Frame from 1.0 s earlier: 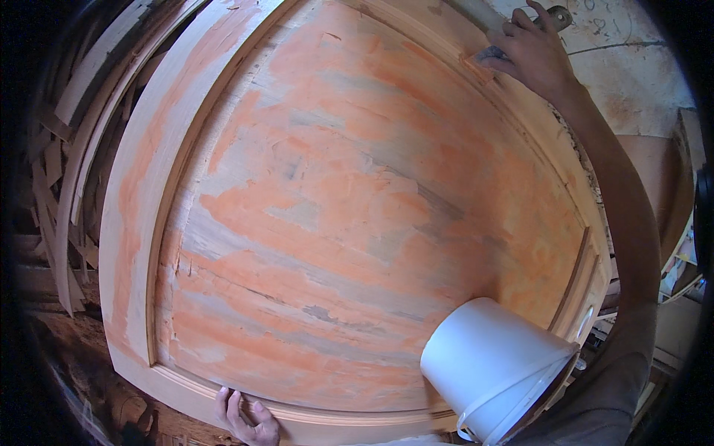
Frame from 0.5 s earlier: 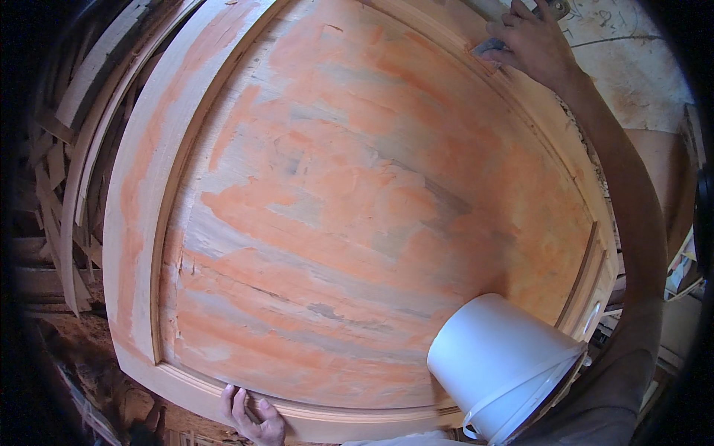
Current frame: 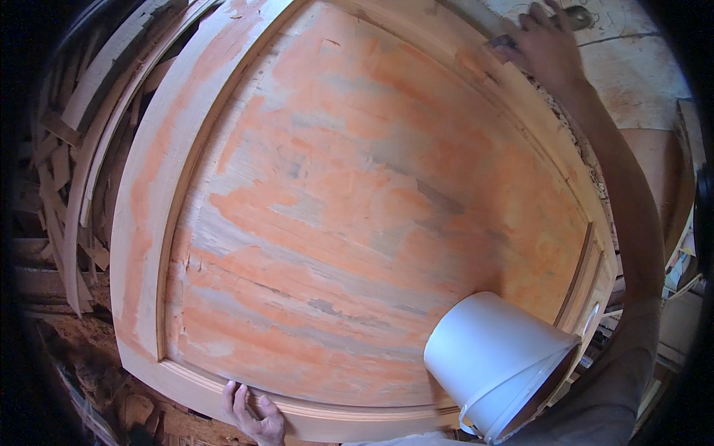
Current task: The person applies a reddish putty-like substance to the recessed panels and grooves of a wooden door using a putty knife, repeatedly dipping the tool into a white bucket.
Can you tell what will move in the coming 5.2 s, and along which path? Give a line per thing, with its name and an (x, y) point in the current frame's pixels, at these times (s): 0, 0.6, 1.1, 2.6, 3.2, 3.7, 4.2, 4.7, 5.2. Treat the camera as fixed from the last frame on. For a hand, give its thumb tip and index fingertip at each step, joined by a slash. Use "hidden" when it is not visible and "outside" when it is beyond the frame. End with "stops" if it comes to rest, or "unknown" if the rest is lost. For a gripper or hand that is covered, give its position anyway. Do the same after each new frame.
putty knife: (532, 33) (503, 137) (472, 131) (493, 132) (528, 122) (538, 139) (577, 309) (454, 424) (422, 417)
left hand: (260, 395)/(239, 385) (254, 395)/(234, 382) (251, 391)/(233, 380) (254, 390)/(235, 379) (258, 391)/(237, 379) (258, 391)/(238, 378) (248, 380)/(230, 369) (225, 363)/(211, 350) (218, 354)/(204, 340)
right hand: (516, 58)/(518, 44) (505, 113)/(496, 115) (479, 108)/(469, 108) (484, 105)/(500, 92) (520, 116)/(518, 107) (527, 127)/(530, 112) (580, 301)/(580, 292) (454, 421)/(465, 416) (430, 408)/(441, 403)

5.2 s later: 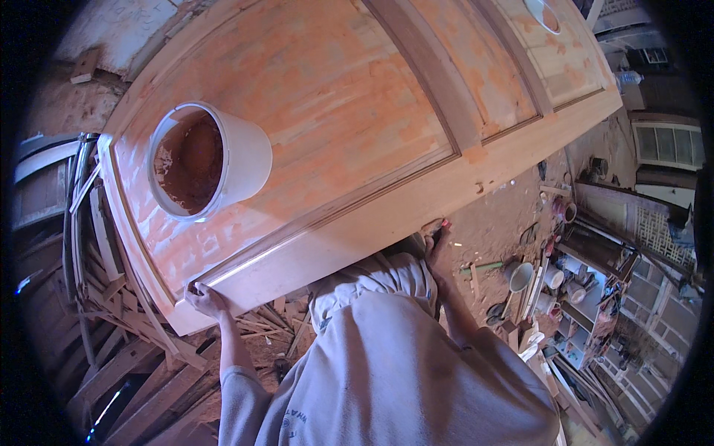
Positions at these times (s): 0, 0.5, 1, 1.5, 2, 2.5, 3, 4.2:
putty knife: (431, 252) (478, 240) (451, 229) (278, 132) (236, 120) (164, 59) (161, 57) (148, 71)
left hand: (196, 284)/(190, 282) (196, 284)/(190, 282) (198, 285)/(192, 284) (204, 283)/(197, 281) (209, 284)/(202, 284) (180, 127)/(175, 120) (195, 109)/(193, 108) (194, 105)/(192, 104)
right hand: (428, 236)/(442, 224) (472, 231)/(472, 236) (440, 227)/(446, 218) (281, 143)/(247, 120) (245, 110)/(229, 107) (163, 58)/(165, 57) (159, 55)/(162, 49) (142, 68)/(144, 64)

